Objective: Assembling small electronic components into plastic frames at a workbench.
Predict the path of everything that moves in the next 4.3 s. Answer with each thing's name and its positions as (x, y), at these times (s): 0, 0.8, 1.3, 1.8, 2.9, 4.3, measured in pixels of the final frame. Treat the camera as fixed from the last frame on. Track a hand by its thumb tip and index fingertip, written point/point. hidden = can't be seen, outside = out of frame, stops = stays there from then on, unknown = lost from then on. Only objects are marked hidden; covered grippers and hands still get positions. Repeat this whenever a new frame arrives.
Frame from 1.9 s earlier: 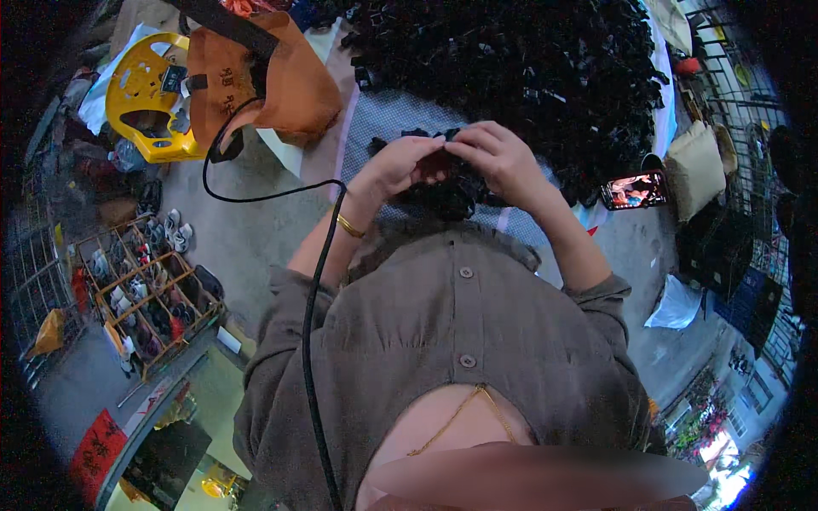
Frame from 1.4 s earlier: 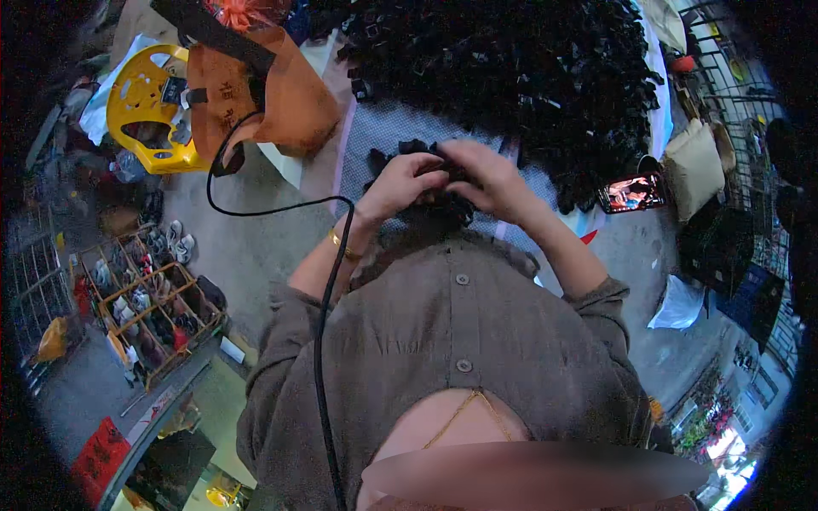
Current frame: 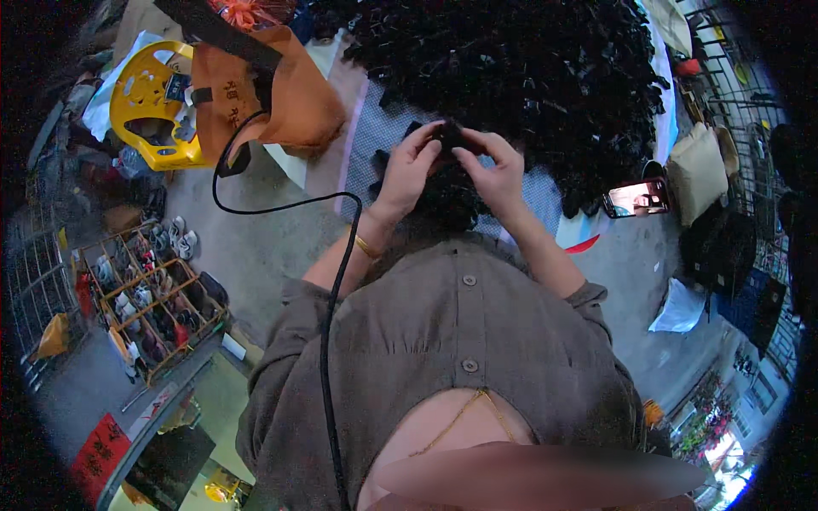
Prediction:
small black plastic frame: (450, 134) (451, 163) hidden hidden hidden hidden
small black plastic frame: hidden hidden (387, 97) (441, 141) (436, 174) hidden
left hand: (433, 142)/(441, 123) (447, 181)/(448, 158) (393, 102)/(382, 94) (427, 144)/(431, 125) (438, 179)/(436, 162) (438, 134)/(455, 140)
right hand: (459, 151)/(463, 133) (522, 76)/(532, 64) (521, 48)/(536, 34) (454, 155)/(456, 132) (494, 127)/(498, 115) (476, 158)/(479, 140)

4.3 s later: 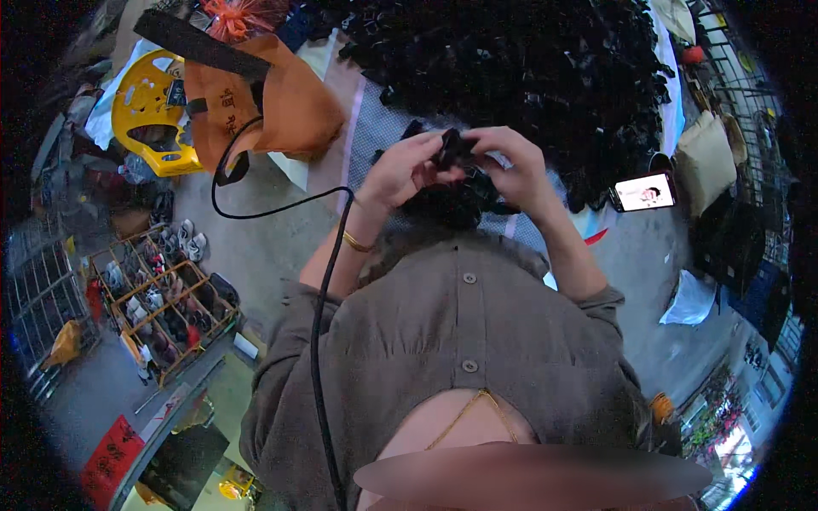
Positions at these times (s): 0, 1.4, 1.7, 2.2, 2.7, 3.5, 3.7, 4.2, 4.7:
small black plastic frame: hidden (406, 109) (411, 110) (446, 135) (420, 140) hidden hidden hidden hidden
small black component: hidden outside (501, 63) (453, 137) hidden hidden hidden hidden hidden
small black plastic frame: hidden hidden hidden hidden hidden (379, 98) (400, 113) (449, 132) (419, 140)
small black component: hidden hidden hidden hidden hidden (535, 18) (485, 89) (456, 136) hidden
left hand: (435, 134)/(453, 139) (418, 110)/(399, 104) (428, 116)/(402, 103) (441, 147)/(442, 123) (432, 139)/(429, 125) (393, 100)/(374, 89) (409, 111)/(390, 98) (440, 142)/(438, 122) (431, 141)/(434, 131)
right hand: (474, 157)/(476, 139) outside (495, 68)/(511, 43) (458, 152)/(455, 125) (463, 142)/(469, 120) (531, 16)/(532, 8) (495, 94)/(488, 79) (458, 151)/(465, 133) (459, 145)/(465, 124)

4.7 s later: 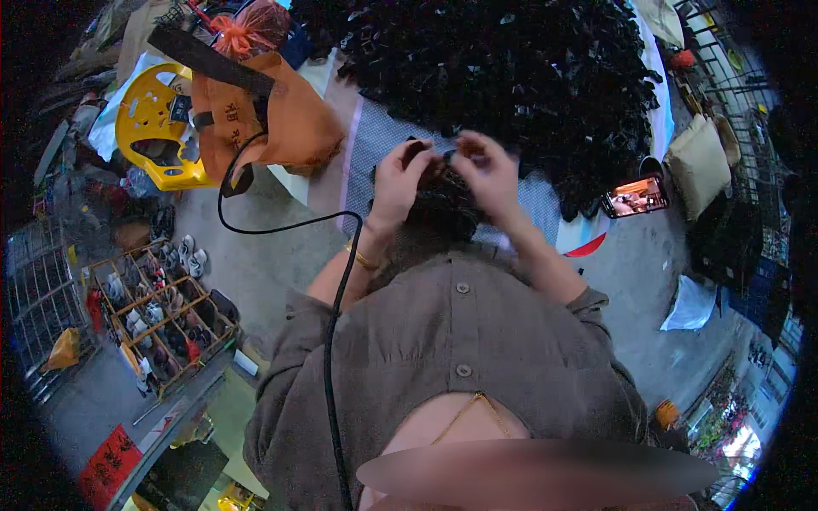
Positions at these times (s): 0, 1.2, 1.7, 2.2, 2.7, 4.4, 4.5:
small black plastic frame: hidden (422, 129) (455, 151) hidden hidden hidden hidden
small black component: hidden (468, 145) (486, 138) (505, 142) (450, 149) hidden hidden
left hand: (428, 154)/(431, 145) (423, 139)/(417, 125) (453, 161)/(452, 148) (440, 122)/(428, 108) (439, 153)/(442, 134) (455, 127)/(437, 114) (453, 125)/(437, 112)
right hand: (454, 157)/(460, 138) (475, 149)/(469, 140) (489, 135)/(486, 128) (504, 142)/(507, 134) (461, 158)/(454, 136) (497, 158)/(495, 145) (499, 156)/(496, 144)

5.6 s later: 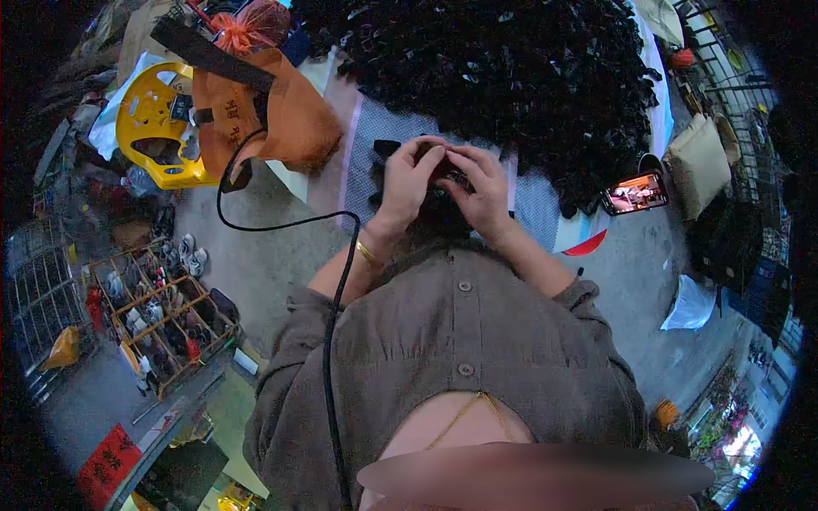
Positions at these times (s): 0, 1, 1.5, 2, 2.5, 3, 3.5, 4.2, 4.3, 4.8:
small black plastic frame: hidden (439, 116) (467, 110) (457, 119) (458, 134) (456, 145) (444, 146) hidden hidden hidden
small black plastic frame: hidden hidden hidden hidden hidden hidden hidden (471, 96) (465, 121) (440, 142)
left hand: (438, 151)/(441, 141) (451, 117)/(433, 113) (468, 118)/(464, 111) (452, 120)/(457, 108) (451, 138)/(456, 124) (460, 150)/(460, 131) (450, 148)/(453, 133) (454, 104)/(453, 98) (456, 111)/(459, 110) (428, 126)/(445, 127)
right hand: (450, 174)/(451, 157) (502, 92)/(504, 90) (476, 125)/(480, 113) (544, 49)/(550, 44) (471, 146)/(471, 130) (466, 159)/(469, 139) (460, 165)/(465, 139) (487, 111)/(484, 80) (471, 140)/(463, 103) (498, 51)/(506, 38)

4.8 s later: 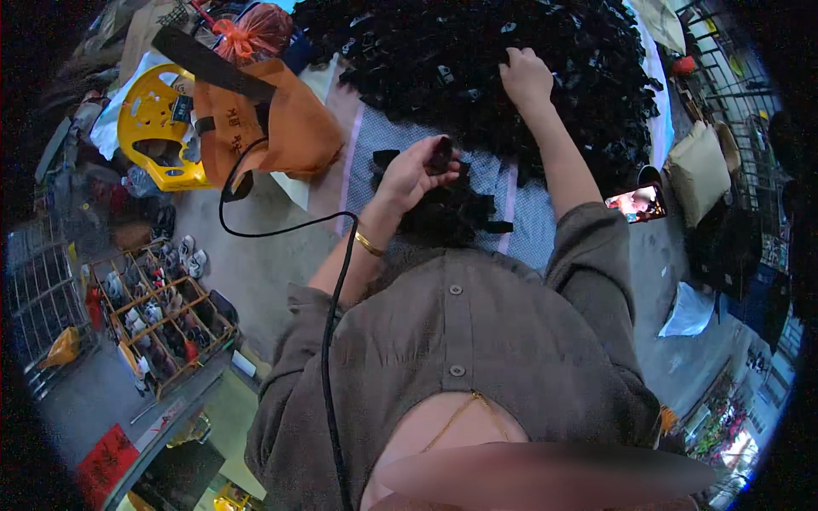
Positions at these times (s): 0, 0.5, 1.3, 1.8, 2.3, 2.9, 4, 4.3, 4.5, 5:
small black plastic frame: (441, 155) (440, 144) (428, 169) hidden hidden hidden hidden hidden hidden hidden
small black plastic frame: hidden hidden hidden hidden (445, 136) (462, 154) (449, 212) (446, 211) (430, 198) hidden
small black plastic frame: hidden hidden hidden hidden hidden hidden hidden hidden (414, 156) (416, 139)
left hand: (429, 139)/(446, 139) (431, 141)/(442, 127) (429, 166)/(428, 154) (452, 191)/(450, 175) (447, 142)/(435, 133) (442, 152)/(451, 147) (447, 192)/(461, 207) (450, 222)/(455, 213) (432, 203)/(432, 183) (416, 141)/(416, 131)
right hand: (501, 62)/(509, 49) (476, 121)/(474, 109) (447, 192)/(456, 174) (464, 146)/(457, 130) (476, 155)/(471, 141) (476, 162)/(479, 136) (474, 220)/(456, 194) (460, 226)/(447, 188) (477, 160)/(477, 142) (459, 145)/(463, 137)

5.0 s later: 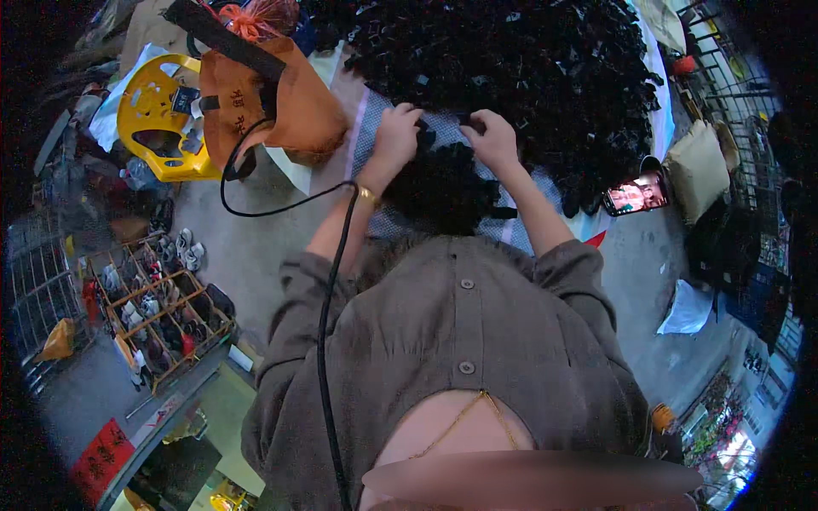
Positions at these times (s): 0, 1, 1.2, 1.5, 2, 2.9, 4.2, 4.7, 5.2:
small black plastic frame: (421, 124) (449, 149) (444, 159) (445, 166) (441, 152) hidden hidden hidden hidden
small black component: (473, 123) (458, 149) (453, 159) (452, 167) hidden hidden hidden hidden hidden
small black plastic frame: hidden hidden hidden hidden hidden (538, 142) (493, 139) (482, 153) (447, 149)
left hand: (422, 125)/(421, 115) (451, 160)/(445, 142) (446, 174)/(443, 152) (449, 184)/(448, 161) (448, 160)/(445, 142) (476, 90)/(474, 74) (484, 143)/(489, 128) (477, 168)/(476, 144) (453, 155)/(452, 139)
right hand: (464, 130)/(468, 122) (464, 162)/(465, 139) (459, 174)/(462, 149) (461, 182)/(464, 159) (493, 170)/(503, 150) (546, 146)/(539, 130) (510, 156)/(502, 131) (492, 167)/(499, 139) (466, 167)/(467, 142)

